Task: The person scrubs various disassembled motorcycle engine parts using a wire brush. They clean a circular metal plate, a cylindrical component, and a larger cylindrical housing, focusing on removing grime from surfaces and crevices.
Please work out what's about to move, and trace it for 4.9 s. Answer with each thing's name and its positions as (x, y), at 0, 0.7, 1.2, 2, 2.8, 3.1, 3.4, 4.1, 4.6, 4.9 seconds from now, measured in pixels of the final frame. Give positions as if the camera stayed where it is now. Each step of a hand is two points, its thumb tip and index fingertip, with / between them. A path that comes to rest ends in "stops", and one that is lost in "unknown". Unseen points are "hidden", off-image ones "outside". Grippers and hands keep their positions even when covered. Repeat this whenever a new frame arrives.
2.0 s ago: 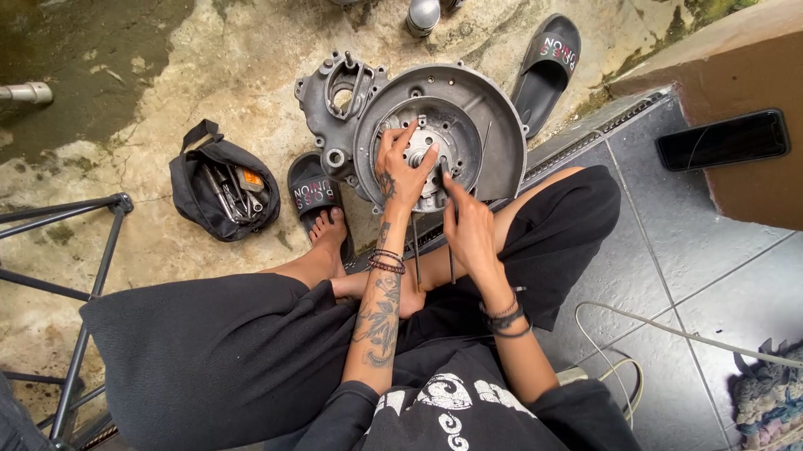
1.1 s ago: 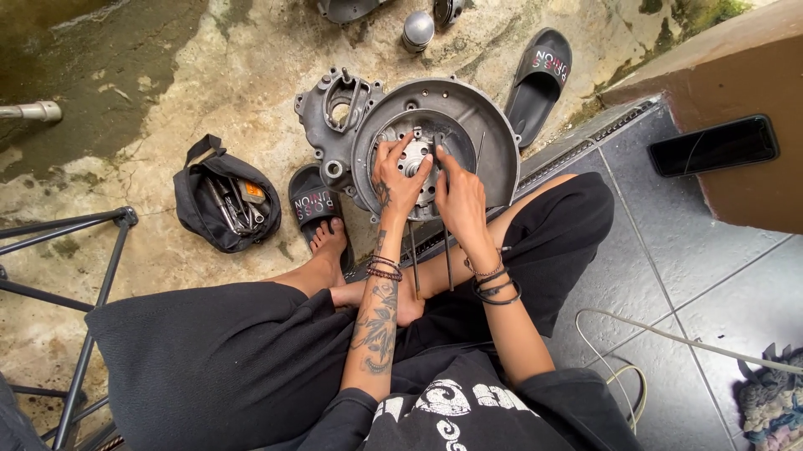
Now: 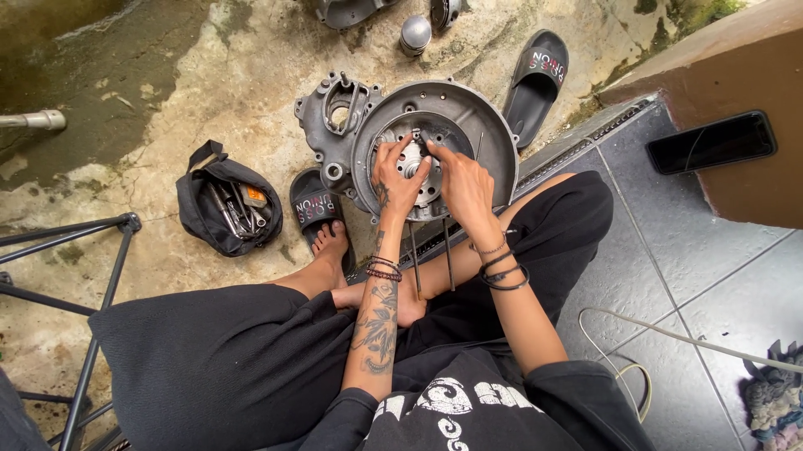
black wire brush: (428, 149) (432, 152) (444, 172) (438, 184) (449, 193) (442, 199) (440, 180) (445, 168) (444, 163) (436, 194)
left hand: (429, 161)/(410, 137) (403, 156)/(406, 134) (403, 159)/(408, 139) (402, 159)/(408, 139) (398, 161)/(400, 142) (407, 161)/(400, 152) (401, 158)/(389, 142) (404, 160)/(391, 148) (403, 165)/(390, 157) (401, 167)/(386, 161)
right hand: (448, 167)/(430, 151) (447, 170)/(432, 153) (442, 190)/(439, 170) (439, 201)/(433, 182) (452, 207)/(448, 186) (446, 216)/(442, 192) (443, 194)/(440, 171) (446, 183)/(444, 161) (444, 178)/(443, 156) (436, 212)/(433, 190)

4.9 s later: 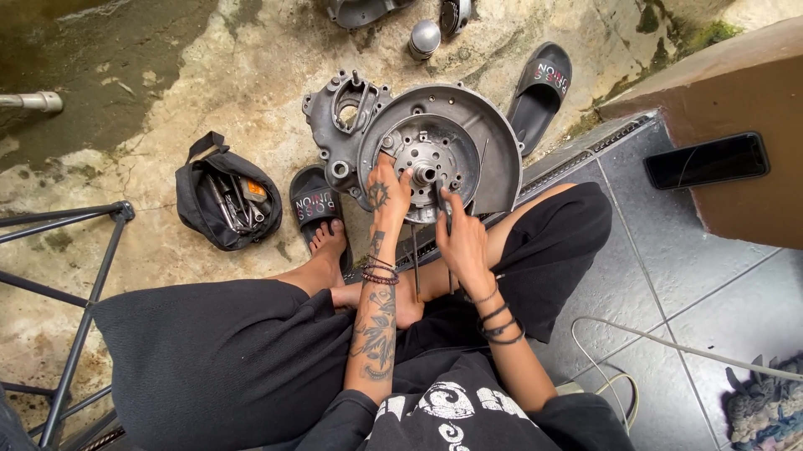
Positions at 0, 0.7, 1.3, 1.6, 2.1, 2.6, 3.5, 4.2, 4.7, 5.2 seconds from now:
perforated metal disc with hub: (424, 173) (424, 170) (424, 172) (425, 172) (426, 173) (426, 173) (424, 173) (424, 174) (425, 171) (503, 196)
black wire brush: (443, 198) (442, 198) (443, 200) (450, 173) (451, 169) (450, 163) (441, 146) (463, 157) (466, 157) (567, 176)
left hand: (407, 170)/(393, 162) (407, 169)/(389, 161) (409, 171)/(391, 160) (411, 172)/(393, 161) (411, 172)/(393, 161) (411, 172)/(394, 160) (410, 171)/(392, 160) (410, 172)/(392, 159) (409, 168)/(393, 155) (496, 207)/(476, 186)
right hand: (442, 216)/(440, 194) (443, 216)/(440, 195) (446, 217)/(443, 196) (449, 188)/(449, 168) (450, 183)/(451, 164) (451, 181)/(448, 160) (446, 162)/(440, 143) (446, 155)/(430, 150) (456, 157)/(442, 142) (525, 181)/(532, 188)

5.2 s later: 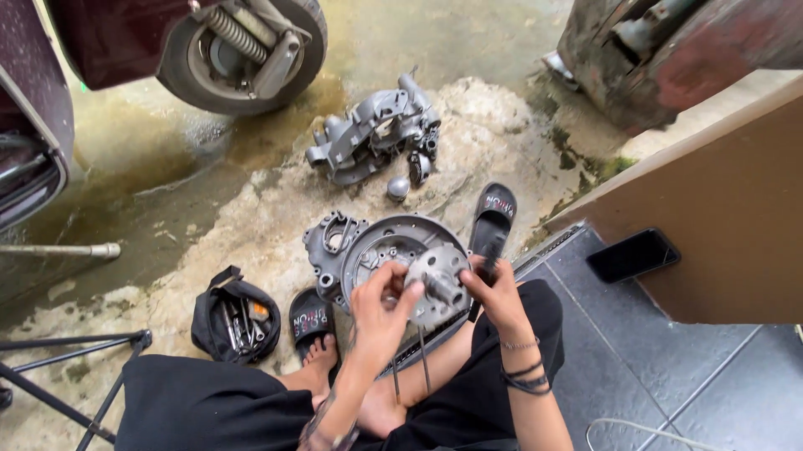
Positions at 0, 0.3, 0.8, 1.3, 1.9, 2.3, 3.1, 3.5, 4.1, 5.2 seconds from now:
perforated metal disc with hub: (437, 282) (493, 344) (442, 232) (443, 218) (437, 247) (432, 253) (438, 245) (434, 246) (425, 239) (422, 252)
black wire brush: (487, 266) (575, 313) (498, 276) (450, 289) (422, 306) (427, 295) (442, 292) (440, 286) (417, 309) (416, 307)
left hand: (423, 285)/(410, 273) (477, 393)/(478, 330) (413, 185)/(492, 184) (431, 193)/(491, 159) (440, 223)/(482, 196) (434, 233)/(470, 201) (449, 232)/(474, 212) (440, 225)/(471, 205) (429, 234)/(460, 201) (428, 224)/(467, 202)
right hand: (456, 272)/(465, 278) (528, 315)/(508, 310) (497, 296)/(507, 262) (447, 307)/(458, 289) (425, 322)/(423, 314) (433, 308)/(434, 301) (447, 307)/(454, 279) (444, 301)/(453, 269) (421, 329)/(426, 298) (421, 322)/(426, 294)

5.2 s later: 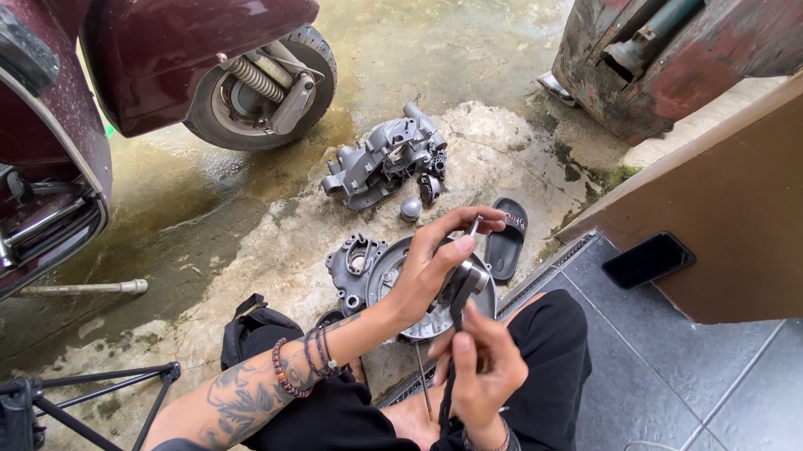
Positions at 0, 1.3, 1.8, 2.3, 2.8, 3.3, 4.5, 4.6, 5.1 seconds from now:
perforated metal disc with hub: (464, 266) (456, 269) (461, 271) (461, 277) (470, 301) stops
black wire brush: (457, 318) (493, 298) (459, 308) (499, 293) (500, 290) (502, 294) (521, 275) (528, 273) (519, 285)
left hand: (471, 239)/(501, 217) (463, 225)/(506, 223) (476, 240)/(506, 222) (472, 242)/(512, 227) (495, 267)/(515, 270) (498, 262)/(511, 275) (496, 252)/(510, 272) (495, 247)/(515, 259) (495, 253)/(519, 255)
right hand: (463, 332)/(465, 305) (492, 299)/(489, 294) (458, 320)/(463, 310) (493, 300)/(495, 292) (500, 301)/(502, 304) (500, 296)/(497, 300) (511, 283)/(507, 287) (517, 279)/(511, 286) (508, 291)/(507, 294)

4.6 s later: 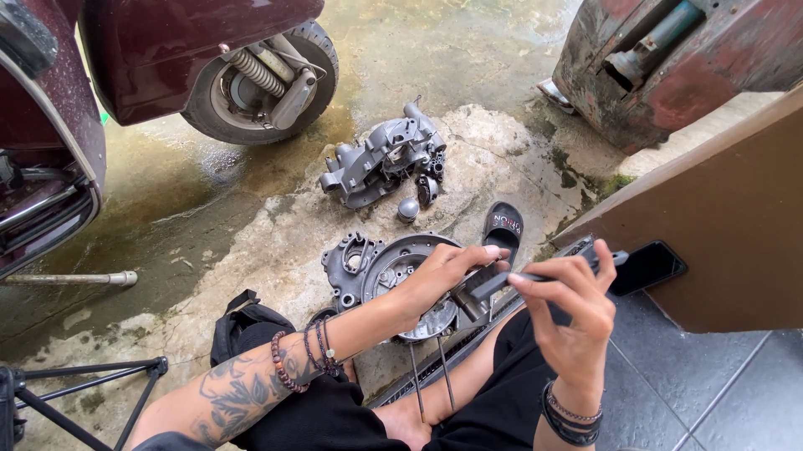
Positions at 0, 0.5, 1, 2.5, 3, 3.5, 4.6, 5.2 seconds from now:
perforated metal disc with hub: (468, 296) (469, 299) (470, 296) (466, 288) (473, 279) (457, 267) (449, 256) (450, 255)
black wire brush: (527, 274) (518, 287) (535, 270) hidden hidden (513, 266) (486, 302) (460, 324)
left hand: (494, 249)/(513, 261) (495, 254)/(518, 257) (496, 255)/(518, 254) (469, 220)/(522, 258) (472, 213)/(531, 245) (448, 228)/(517, 219) (441, 224)/(492, 203) (442, 225)/(496, 198)
right hand: (516, 281)/(510, 287) (507, 293)/(505, 295) (532, 276)/(530, 284) unknown

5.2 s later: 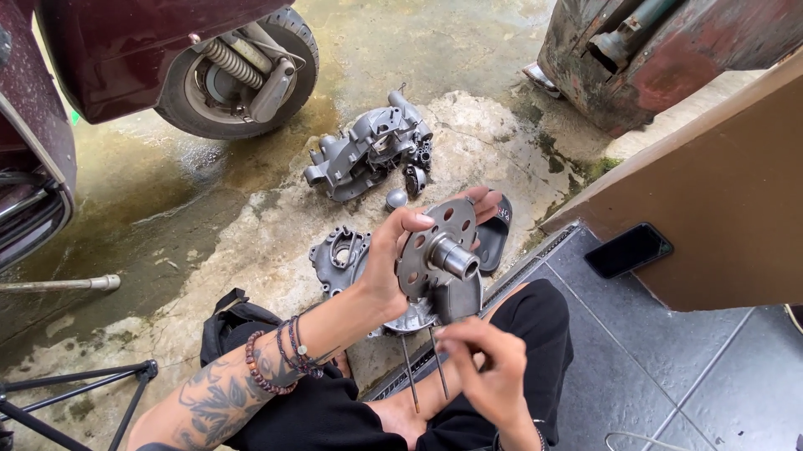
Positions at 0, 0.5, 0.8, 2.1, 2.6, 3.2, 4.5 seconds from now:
perforated metal disc with hub: (439, 251) (443, 253) (444, 255) (451, 267) (450, 264) (461, 274) (510, 265)
black wire brush: (452, 319) (483, 295) (469, 312) (470, 308) (466, 306) (512, 316) (605, 331)
left hand: (429, 220)/(485, 190) (429, 217)/(490, 188) (429, 220)/(491, 189) (460, 245)/(510, 218) (460, 244)/(500, 221) (485, 254)/(507, 228) (445, 232)/(484, 233)
right hand: (446, 335)/(438, 338) (488, 307)/(486, 294) (471, 321)/(463, 320) (474, 311)/(476, 310) (462, 313)/(462, 310) (468, 294)/(473, 270) (544, 306)/(544, 274)

